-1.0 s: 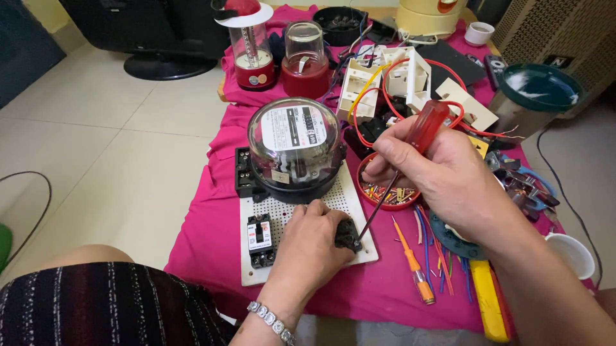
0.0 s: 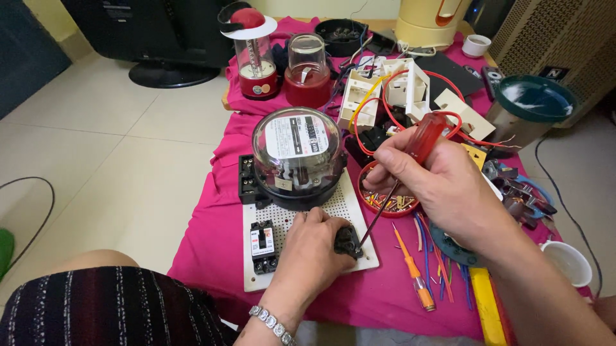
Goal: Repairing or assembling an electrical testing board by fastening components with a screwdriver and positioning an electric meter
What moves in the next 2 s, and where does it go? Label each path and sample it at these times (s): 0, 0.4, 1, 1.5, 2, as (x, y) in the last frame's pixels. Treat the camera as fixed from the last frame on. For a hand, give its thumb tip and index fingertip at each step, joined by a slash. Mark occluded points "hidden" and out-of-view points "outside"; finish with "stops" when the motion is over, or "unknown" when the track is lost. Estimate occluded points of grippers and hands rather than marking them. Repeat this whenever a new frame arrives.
red-handled screwdriver: (409, 163) (400, 168) (389, 176) (366, 189) (370, 176)
left hand: (346, 264)/(348, 229) (346, 263)/(348, 231) (372, 232)/(369, 233) (366, 232)/(364, 235) (371, 205)/(375, 193)
right hand: (388, 154)/(380, 157) (372, 169)/(367, 173) (364, 149)/(345, 118) (341, 96)/(305, 117) (357, 103)/(332, 110)

